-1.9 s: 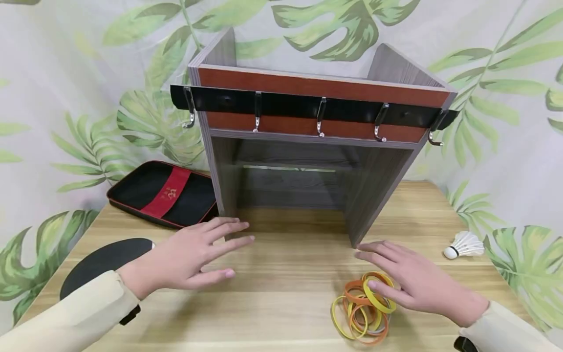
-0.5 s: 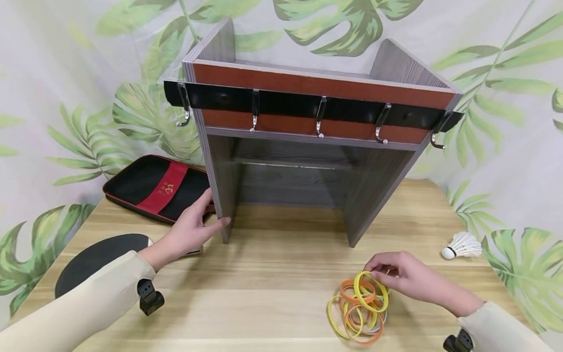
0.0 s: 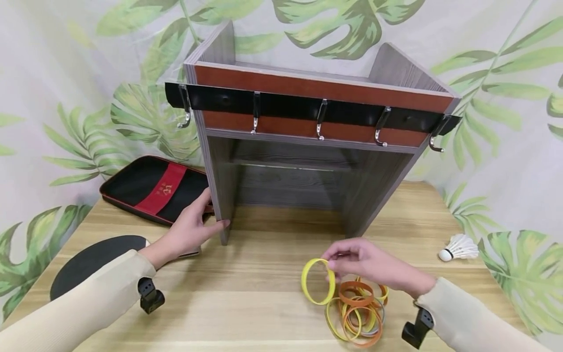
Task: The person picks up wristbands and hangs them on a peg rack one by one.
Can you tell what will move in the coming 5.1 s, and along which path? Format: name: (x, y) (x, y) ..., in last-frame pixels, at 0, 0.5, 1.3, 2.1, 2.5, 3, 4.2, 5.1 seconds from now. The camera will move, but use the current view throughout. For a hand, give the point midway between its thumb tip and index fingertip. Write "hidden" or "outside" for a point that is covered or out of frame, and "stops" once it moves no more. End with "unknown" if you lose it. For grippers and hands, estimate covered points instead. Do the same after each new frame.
yellow wristband: (318, 282) (242, 229) (178, 139) (184, 145) stops
right hand: (315, 263) (251, 221) (200, 158) (196, 166) (212, 185) (285, 240) (351, 282) (352, 279)

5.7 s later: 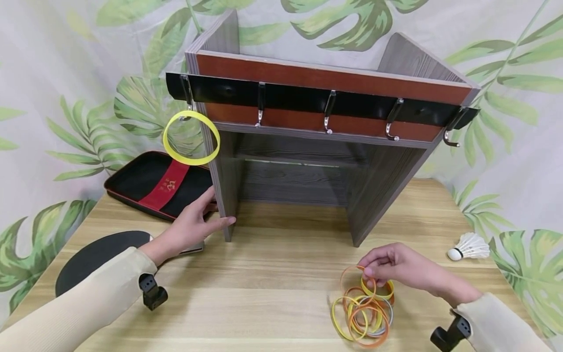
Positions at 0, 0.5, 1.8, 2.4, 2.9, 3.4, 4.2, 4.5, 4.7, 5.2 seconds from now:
orange wristband: (357, 284) (314, 252) (256, 139) (257, 145) stops
right hand: (352, 269) (317, 242) (270, 154) (266, 165) (305, 199) (356, 240) (378, 281) (376, 283) (378, 283) (380, 278)

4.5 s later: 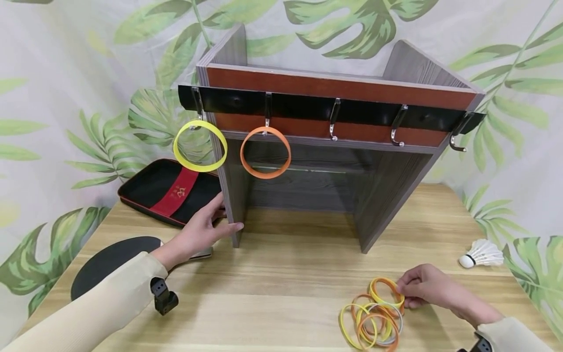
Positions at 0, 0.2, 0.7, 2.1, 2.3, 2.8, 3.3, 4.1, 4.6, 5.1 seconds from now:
yellow wristband: (386, 291) (386, 290) (389, 289) (335, 198) (333, 179) (329, 151) (324, 156) stops
right hand: (385, 290) (387, 290) (389, 285) (342, 201) (342, 185) (336, 167) (328, 172) (340, 248) (363, 296) (367, 320)

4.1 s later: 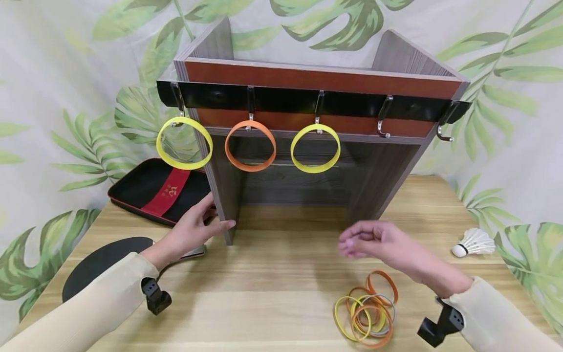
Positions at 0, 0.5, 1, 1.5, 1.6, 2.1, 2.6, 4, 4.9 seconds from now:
orange wristband: (372, 327) (372, 327) (372, 327) (370, 321) (366, 315) (351, 231) (385, 153) (373, 153) (373, 153)
right hand: (332, 243) (356, 289) (360, 313) (362, 306) (361, 299) (357, 221) (388, 159) (346, 228) (353, 313)

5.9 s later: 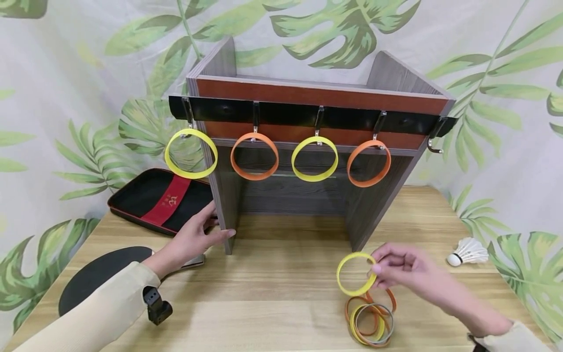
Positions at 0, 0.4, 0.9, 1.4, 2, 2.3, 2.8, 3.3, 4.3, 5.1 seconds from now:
yellow wristband: (357, 274) (406, 202) (426, 163) stops
light blue wristband: (374, 324) (374, 324) (374, 324) (374, 324) (374, 324) (374, 324) (373, 323) (374, 324) (332, 285) (240, 224)
right hand: (361, 267) (412, 207) (429, 177) (418, 186) (369, 241) (363, 273) (366, 301) (367, 306) (336, 273) (251, 224)

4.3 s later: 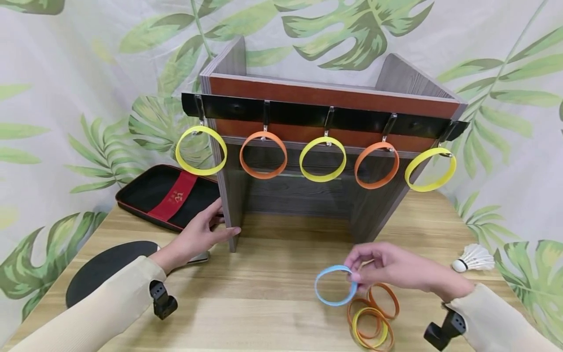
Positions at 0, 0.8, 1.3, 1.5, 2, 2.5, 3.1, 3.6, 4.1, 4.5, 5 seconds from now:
light blue wristband: (336, 286) (246, 222) (208, 168) (202, 159) (201, 153) stops
right hand: (340, 274) (258, 222) (225, 185) (219, 176) (207, 174) (205, 186) (247, 227) (307, 253) (345, 290) (357, 306) (358, 308)

